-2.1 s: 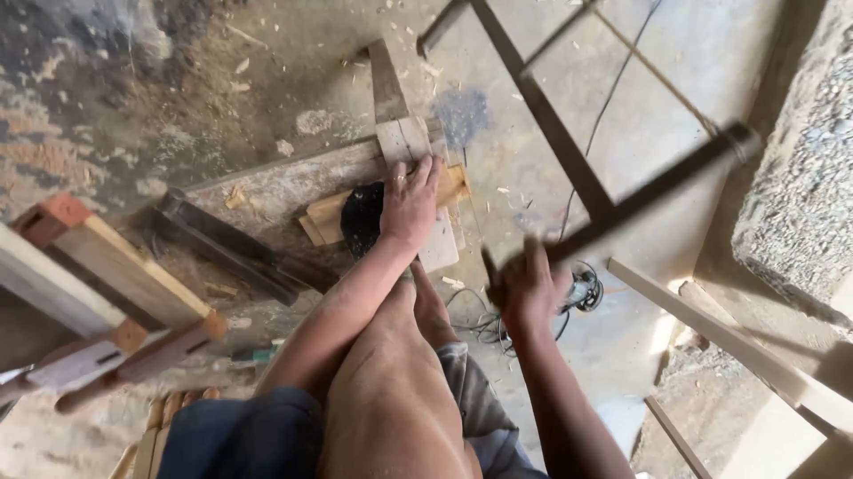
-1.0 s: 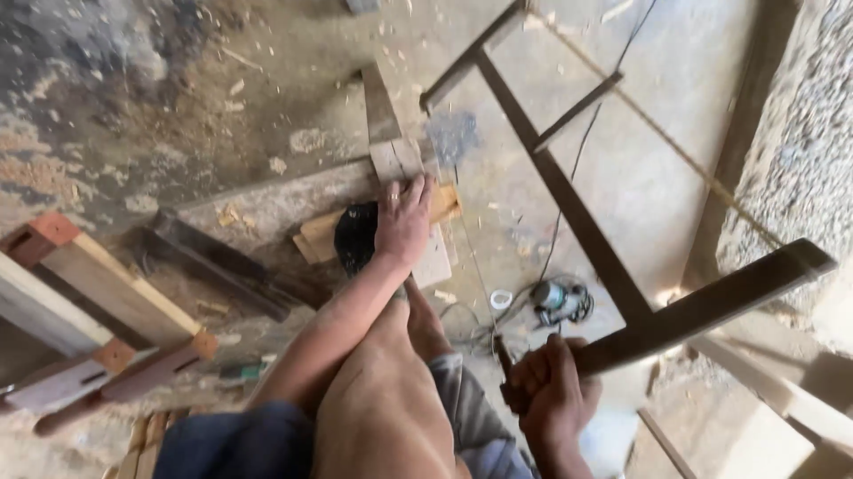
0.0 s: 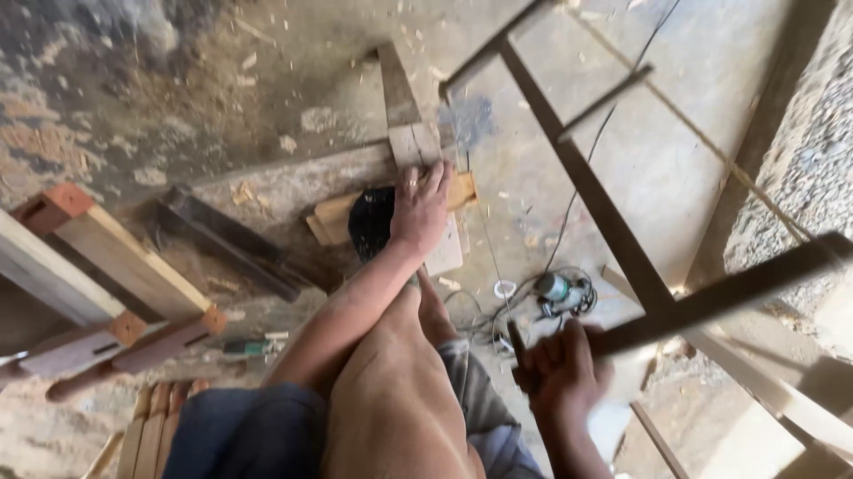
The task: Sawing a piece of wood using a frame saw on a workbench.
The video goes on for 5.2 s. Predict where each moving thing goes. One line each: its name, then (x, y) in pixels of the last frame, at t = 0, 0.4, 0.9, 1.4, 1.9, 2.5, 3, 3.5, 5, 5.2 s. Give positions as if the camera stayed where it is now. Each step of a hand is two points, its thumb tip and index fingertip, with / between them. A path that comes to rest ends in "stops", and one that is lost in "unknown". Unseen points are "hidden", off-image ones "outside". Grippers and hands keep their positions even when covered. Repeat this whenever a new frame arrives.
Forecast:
wooden frame saw: (577, 170) (576, 162) (579, 162) (569, 147) (580, 173) (574, 151) (589, 182) (589, 190) (576, 224) (569, 245)
left hand: (439, 204)/(447, 165) (442, 204)/(447, 165) (449, 215)/(447, 160) (447, 216)/(448, 159) (444, 220)/(448, 166) (448, 217)/(450, 162) (441, 223)/(446, 171) (448, 224)/(448, 168) (448, 221)/(468, 174) (451, 221)/(472, 178)
right hand: (571, 315)/(567, 329) (560, 292)/(556, 310) (567, 294)/(567, 311) (549, 263)/(551, 277) (560, 278)/(555, 305) (551, 260)/(547, 284) (567, 309)/(563, 342) (567, 299)/(568, 314) (556, 341)/(554, 361) (548, 348)/(547, 367)

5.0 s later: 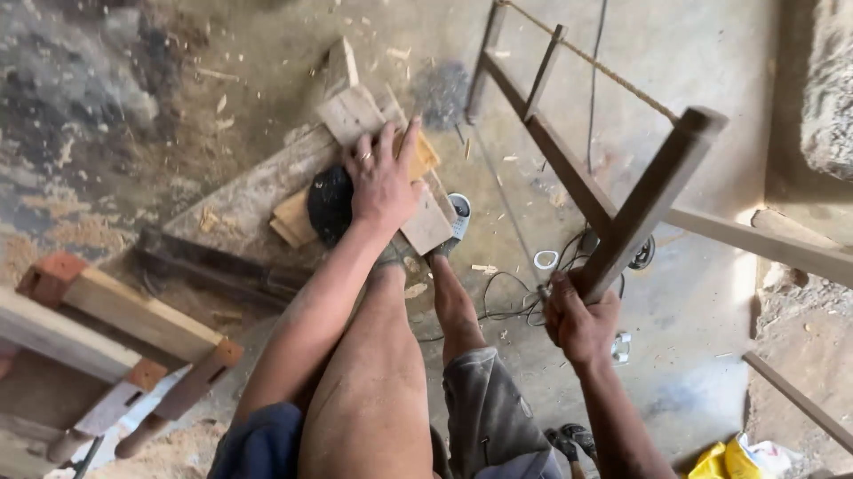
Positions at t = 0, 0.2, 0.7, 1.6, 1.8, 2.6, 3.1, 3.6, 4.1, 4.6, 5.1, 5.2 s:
wooden frame saw: (544, 137) (545, 166) (550, 216) (564, 226) (563, 203) (538, 137) (530, 135) (534, 131) (550, 136) (552, 149) (563, 171) (564, 177)
short yellowish wooden board: (357, 189) (356, 198) (326, 158) (355, 173) (362, 200) (353, 205) (345, 205) (345, 207) (345, 204) (348, 205) (355, 201) (356, 205)
left hand: (416, 186)/(414, 125) (419, 185)/(421, 129) (366, 116)/(292, 42) (424, 121)/(414, 90) (425, 143)/(425, 122) (424, 202)/(395, 143) (412, 139)/(404, 142) stops
right hand: (561, 282)/(565, 307) (556, 294)/(561, 317) (577, 337)/(577, 357) (579, 341)/(580, 358) (572, 335)/(572, 353) (555, 317)/(560, 318) (545, 333)/(546, 334) (559, 349)/(562, 357) (561, 343)/(564, 350) (573, 376)/(577, 386) (585, 392)/(586, 400) (590, 396)/(590, 404)

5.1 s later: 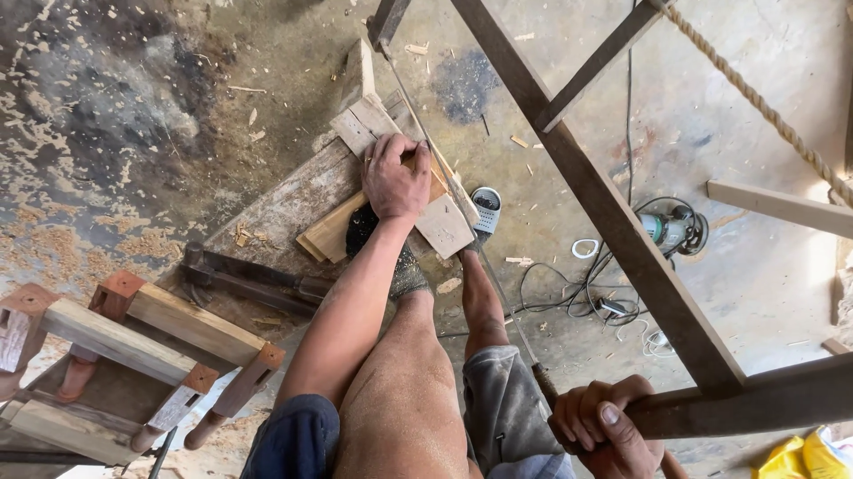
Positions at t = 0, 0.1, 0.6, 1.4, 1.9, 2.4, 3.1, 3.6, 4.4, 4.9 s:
wooden frame saw: (580, 173) (582, 179) (590, 181) (566, 151) (556, 143) (567, 147) (593, 171) (599, 193) (579, 153) (585, 176)
left hand: (423, 145)/(414, 153) (423, 148)/(414, 155) (422, 149)/(413, 160) (418, 148)/(409, 157) (418, 146)/(407, 157) (419, 148)/(411, 154) (457, 207)/(425, 148) (454, 210)/(420, 152) (432, 143)/(427, 142) (433, 146)/(427, 148)
right hand: (609, 411)/(612, 418) (615, 414)/(617, 421) (624, 397)/(626, 405) (581, 329)/(585, 335) (572, 326)/(578, 329) (590, 338)/(597, 343) (608, 364)/(612, 368) (607, 388)/(611, 384) (606, 390)/(609, 391) (608, 406)/(610, 405)

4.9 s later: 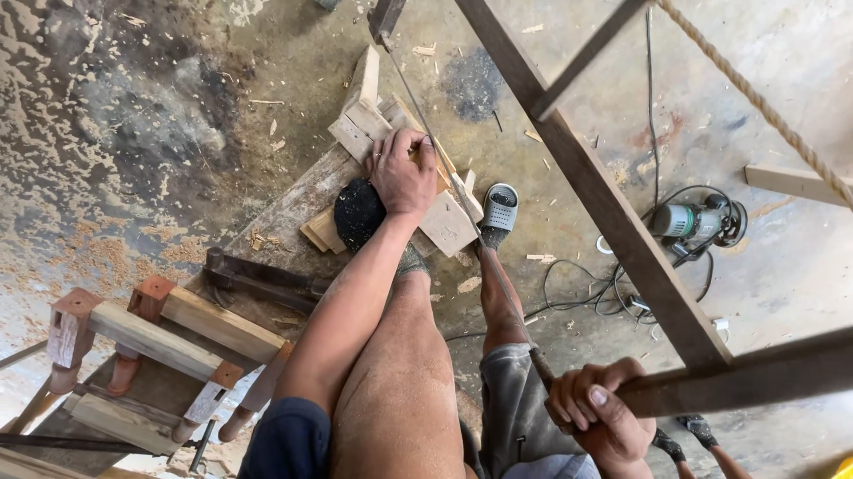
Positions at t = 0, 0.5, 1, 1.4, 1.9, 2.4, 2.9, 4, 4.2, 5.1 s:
wooden frame saw: (576, 160) (554, 126) (546, 108) (543, 93) (550, 109) (549, 85) (548, 70) (532, 74) (531, 65) (544, 91)
left hand: (430, 139)/(425, 142) (429, 138)/(425, 142) (427, 135)/(422, 136) (429, 138)/(424, 139) (430, 140)/(425, 142) (431, 140)/(425, 142) (430, 135)/(421, 140) (411, 159)/(405, 155) stops
right hand: (602, 393)/(606, 393) (563, 324)/(574, 327) (556, 293)/(565, 294) (550, 281)/(558, 283) (561, 293)/(570, 298) (540, 251)/(548, 254) (549, 251)/(558, 254) (543, 255)/(553, 256) (533, 239)/(542, 241) (540, 261)/(551, 265)

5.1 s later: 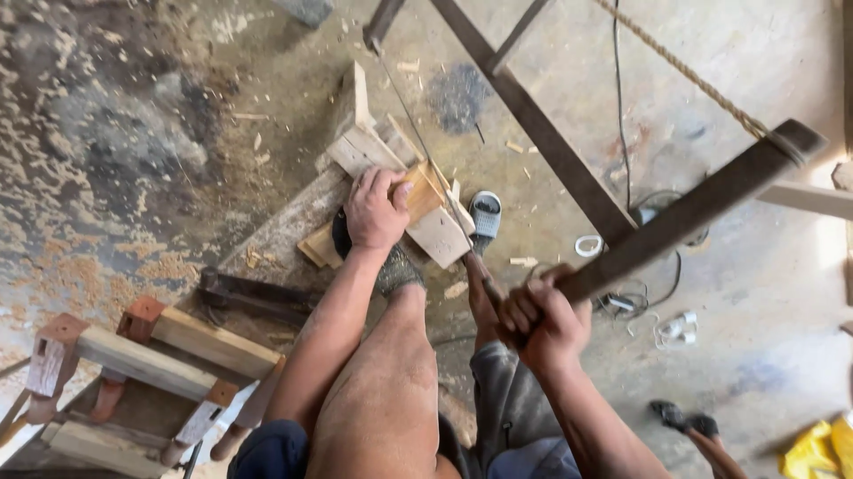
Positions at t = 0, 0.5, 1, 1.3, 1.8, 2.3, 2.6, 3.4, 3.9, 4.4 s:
wooden frame saw: (530, 120) (527, 106) (545, 118) (534, 121) (523, 103) (536, 115) (543, 125) (545, 112) (529, 96) (534, 98)
left hand: (404, 178)/(398, 174) (406, 176)/(399, 172) (503, 357)/(512, 273) (507, 362)/(497, 298) (498, 353)/(495, 283) (514, 388)/(502, 314) (513, 418)/(502, 337) (511, 384)/(497, 308) (501, 346)/(489, 280) (505, 330)/(493, 264)
right hand: (531, 274)/(541, 278) (535, 264)/(542, 263) (532, 293)/(540, 292) (533, 297)/(541, 294) (518, 265)/(526, 264) (549, 297)/(556, 293) (559, 328)/(566, 332) (546, 293)/(553, 291) (527, 254)/(536, 251) (530, 245)/(539, 248)

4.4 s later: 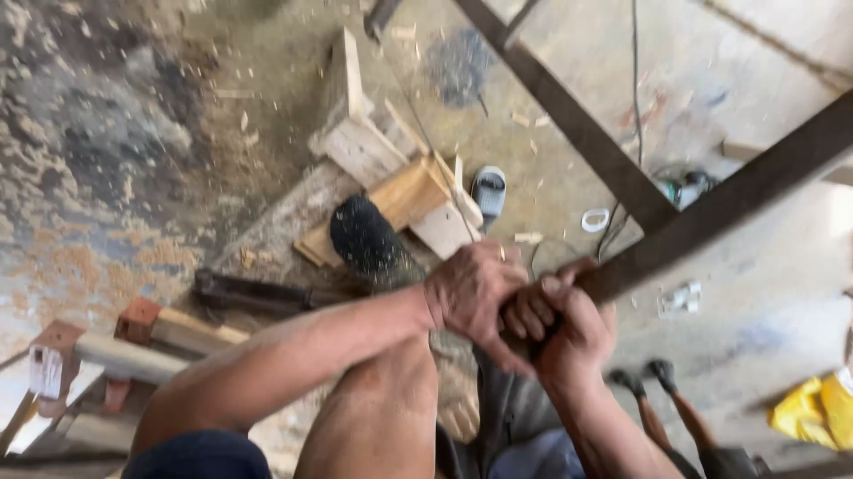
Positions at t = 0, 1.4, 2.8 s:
wooden frame saw: (557, 104) (535, 76) (578, 134)
short yellowish wooden board: (375, 214) (375, 214) (372, 237)
left hand: (523, 360)/(508, 285) (506, 335)/(496, 269) (450, 229)/(419, 162)
right hand: (551, 272)/(560, 273) (529, 242)/(535, 246) (609, 292)/(617, 311)

